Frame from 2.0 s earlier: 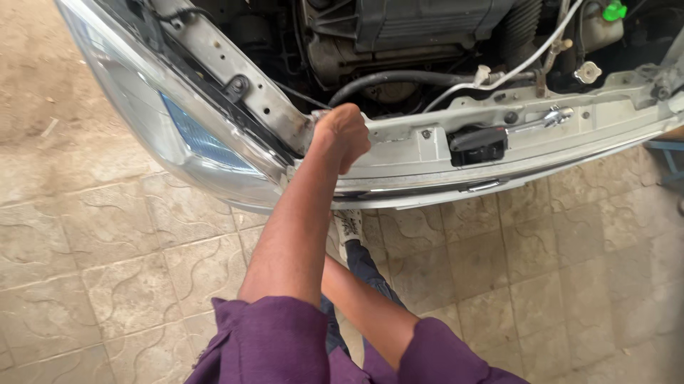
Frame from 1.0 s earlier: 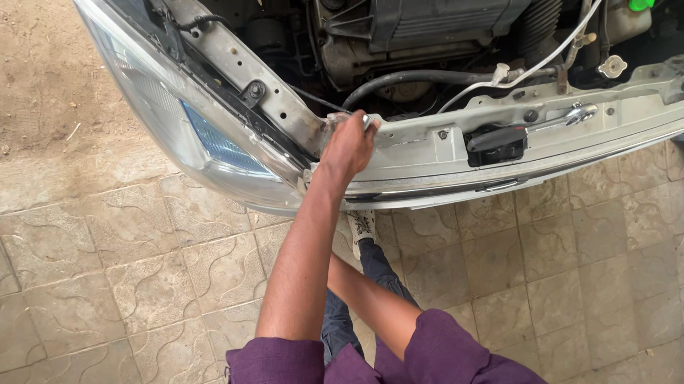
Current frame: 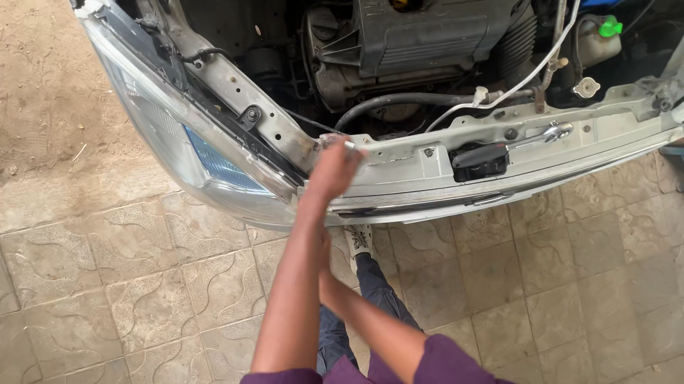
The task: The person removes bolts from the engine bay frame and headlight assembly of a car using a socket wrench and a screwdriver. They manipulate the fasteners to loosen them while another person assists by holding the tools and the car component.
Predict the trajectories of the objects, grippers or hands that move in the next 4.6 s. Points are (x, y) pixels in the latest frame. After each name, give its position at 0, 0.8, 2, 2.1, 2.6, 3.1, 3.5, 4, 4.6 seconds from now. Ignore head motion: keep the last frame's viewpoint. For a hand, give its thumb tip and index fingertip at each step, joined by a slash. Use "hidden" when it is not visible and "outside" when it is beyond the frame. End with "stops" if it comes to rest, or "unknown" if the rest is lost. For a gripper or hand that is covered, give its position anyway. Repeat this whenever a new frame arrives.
chrome T-handle socket wrench: (346, 153) (326, 185) (341, 147) (347, 147) (303, 219) (356, 147) (329, 188) (332, 179) (335, 191)
left hand: (365, 152)/(354, 145) (285, 143)/(293, 158) (354, 137)/(346, 144) (361, 139)/(350, 142) (383, 164)/(368, 159) (369, 149)/(357, 138) (297, 139)/(304, 150) (290, 152)/(302, 159) (296, 179)/(309, 178)
right hand: (313, 221)/(298, 236) (346, 203)/(356, 207) (334, 213)/(321, 226) (328, 218)/(320, 223) (299, 223)/(290, 228) (310, 226)/(304, 231) (344, 201)/(352, 212) (354, 192)/(373, 195) (362, 190)/(381, 180)

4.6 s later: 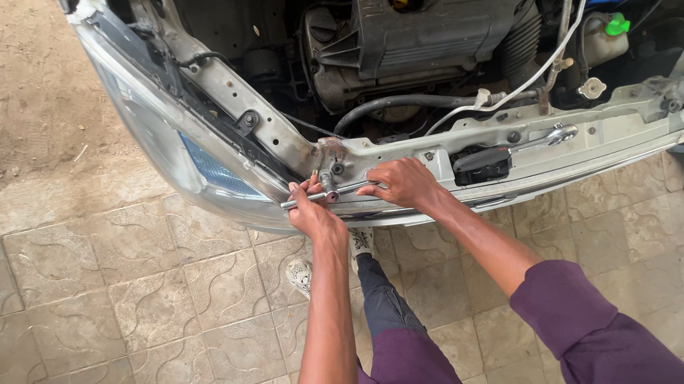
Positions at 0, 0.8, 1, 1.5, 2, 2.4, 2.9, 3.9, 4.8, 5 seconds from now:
chrome T-handle socket wrench: (332, 195) (350, 175) (346, 181) (343, 190) (345, 192) (347, 200) (343, 140) (302, 234) (321, 225) (334, 240)
small chrome socket: (325, 176) hidden hidden hidden hidden hidden hidden hidden (353, 201) (369, 205)
left hand: (293, 183)/(306, 182) (298, 155)/(302, 158) (291, 154)/(291, 157) (295, 168)/(289, 169) (299, 161)/(300, 165) (316, 150)/(308, 154) (351, 144)/(341, 140) (367, 186)/(369, 178) (321, 212)/(331, 211) (319, 217)/(336, 224)
right hand: (360, 194)/(379, 184) (356, 184)/(382, 185) (352, 192)/(376, 193) (353, 198)/(375, 196) (352, 199)/(372, 202) (350, 208)/(359, 219) (328, 216)/(323, 233) (311, 220)/(293, 231) (355, 273)/(354, 260) (384, 275)/(379, 261)

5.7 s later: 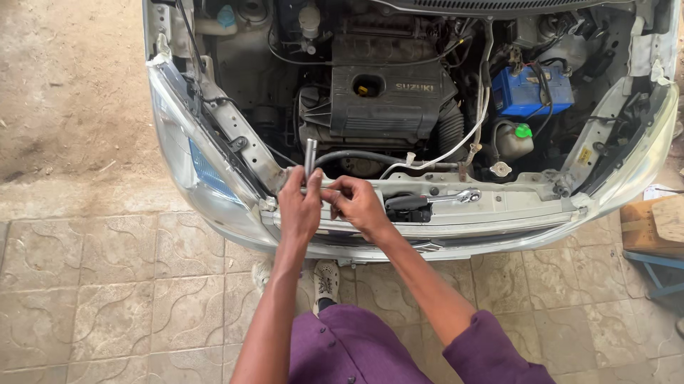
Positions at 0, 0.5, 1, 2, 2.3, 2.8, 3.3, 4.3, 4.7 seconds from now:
chrome T-handle socket wrench: (309, 176) (282, 173) (302, 159) (399, 179) (398, 182) (373, 189) (376, 189) stops
ratchet wrench with dark grip: (433, 199) (433, 199) (433, 199) (433, 199) (433, 199) (433, 199) (434, 196) (450, 237) (447, 237)
small chrome socket: (335, 195) (352, 172) (427, 205) (456, 311) (449, 310) (441, 267) (449, 257) (465, 238) (461, 236)
left hand: (318, 170)/(316, 185) (290, 141)/(295, 134) (325, 154)/(311, 150) (397, 185)/(390, 182) (397, 190)/(394, 180) (398, 190)/(398, 183) (398, 189)/(398, 182) (396, 200)/(401, 188) (391, 200)/(400, 187)
right hand: (323, 192)/(324, 197) (333, 172)/(338, 169) (440, 197)/(436, 200) (452, 302)/(446, 304) (444, 301)/(438, 303) (443, 263)/(442, 263) (440, 186)/(434, 201) (454, 228)/(453, 230) (448, 227)/(447, 229)

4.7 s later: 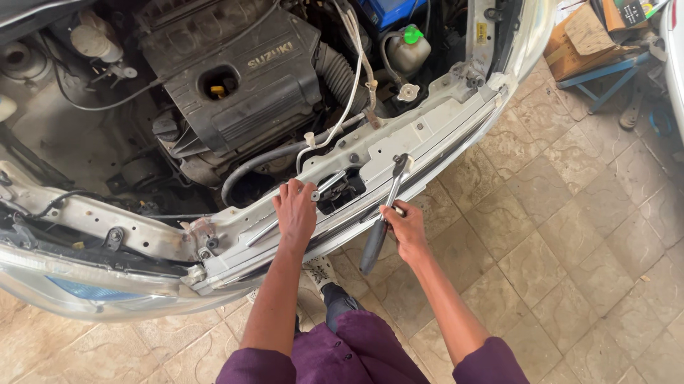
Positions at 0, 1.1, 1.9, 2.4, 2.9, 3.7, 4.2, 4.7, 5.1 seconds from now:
chrome T-handle socket wrench: (295, 209) hidden outside stops
ratchet wrench with dark grip: (387, 211) (259, 267) outside outside outside outside outside outside outside
small chrome socket: (398, 210) (290, 271) outside outside outside outside outside outside outside
left hand: (313, 206)/(314, 189) (217, 226)/(227, 219) outside outside outside outside outside outside outside
right hand: (381, 208)/(382, 209) (272, 278)/(274, 267) outside/(2, 383) outside outside outside outside outside outside

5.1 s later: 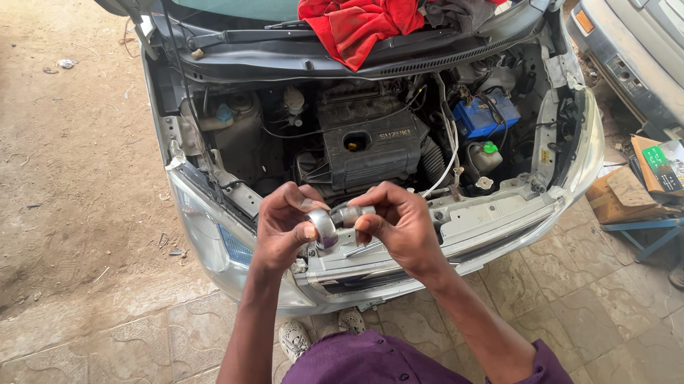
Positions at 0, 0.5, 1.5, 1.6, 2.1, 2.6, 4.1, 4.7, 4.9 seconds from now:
ratchet wrench with dark grip: (322, 225) (312, 220) (330, 223) (331, 226) (314, 217) (308, 214) (313, 206) (317, 198) (319, 205)
small chrome socket: (356, 214) (336, 202) (290, 188) (291, 195) hidden hidden hidden hidden hidden
left hand: (313, 230)/(307, 215) (299, 215)/(304, 203) (257, 223)/(251, 211) (231, 243)/(223, 237) (197, 329)/(192, 328) (207, 318)/(203, 316) (267, 206)/(269, 201) (275, 216)/(272, 205) (274, 211)/(272, 205)
right hand: (359, 224)/(353, 210) (356, 200)/(337, 192) (318, 210)/(327, 230) (317, 211)/(326, 230) (296, 212)/(312, 221) (291, 215)/(304, 215) (311, 216)/(306, 210) (327, 205)/(322, 195) (327, 210)/(323, 205)

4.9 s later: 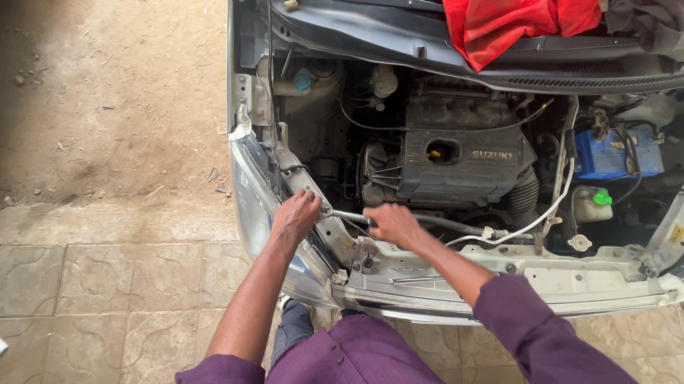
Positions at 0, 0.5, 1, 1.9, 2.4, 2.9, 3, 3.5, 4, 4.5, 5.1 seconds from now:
ratchet wrench with dark grip: (366, 220) (353, 256) (369, 219) (361, 199) (360, 215) (342, 253) (343, 251) (356, 185) (364, 217) (342, 255) (350, 177)
left hand: (313, 212)/(313, 205) (335, 212)/(338, 213) (313, 214)/(320, 198) (312, 219)/(313, 200) (311, 221)/(316, 196) (305, 214)/(316, 206) (303, 217)/(317, 205) (321, 223)/(308, 209) (313, 222)/(311, 207) (306, 218)/(316, 210) (324, 219)/(309, 208)
right hand: (372, 229)/(370, 220) (348, 271)/(353, 270) (377, 229)/(373, 221) (373, 203)/(367, 197) (371, 221)/(369, 212) (343, 263)/(346, 254) (347, 263)/(348, 251) (364, 179)/(363, 181) (373, 220)/(369, 214) (345, 267)/(350, 248) (357, 168)/(358, 171)

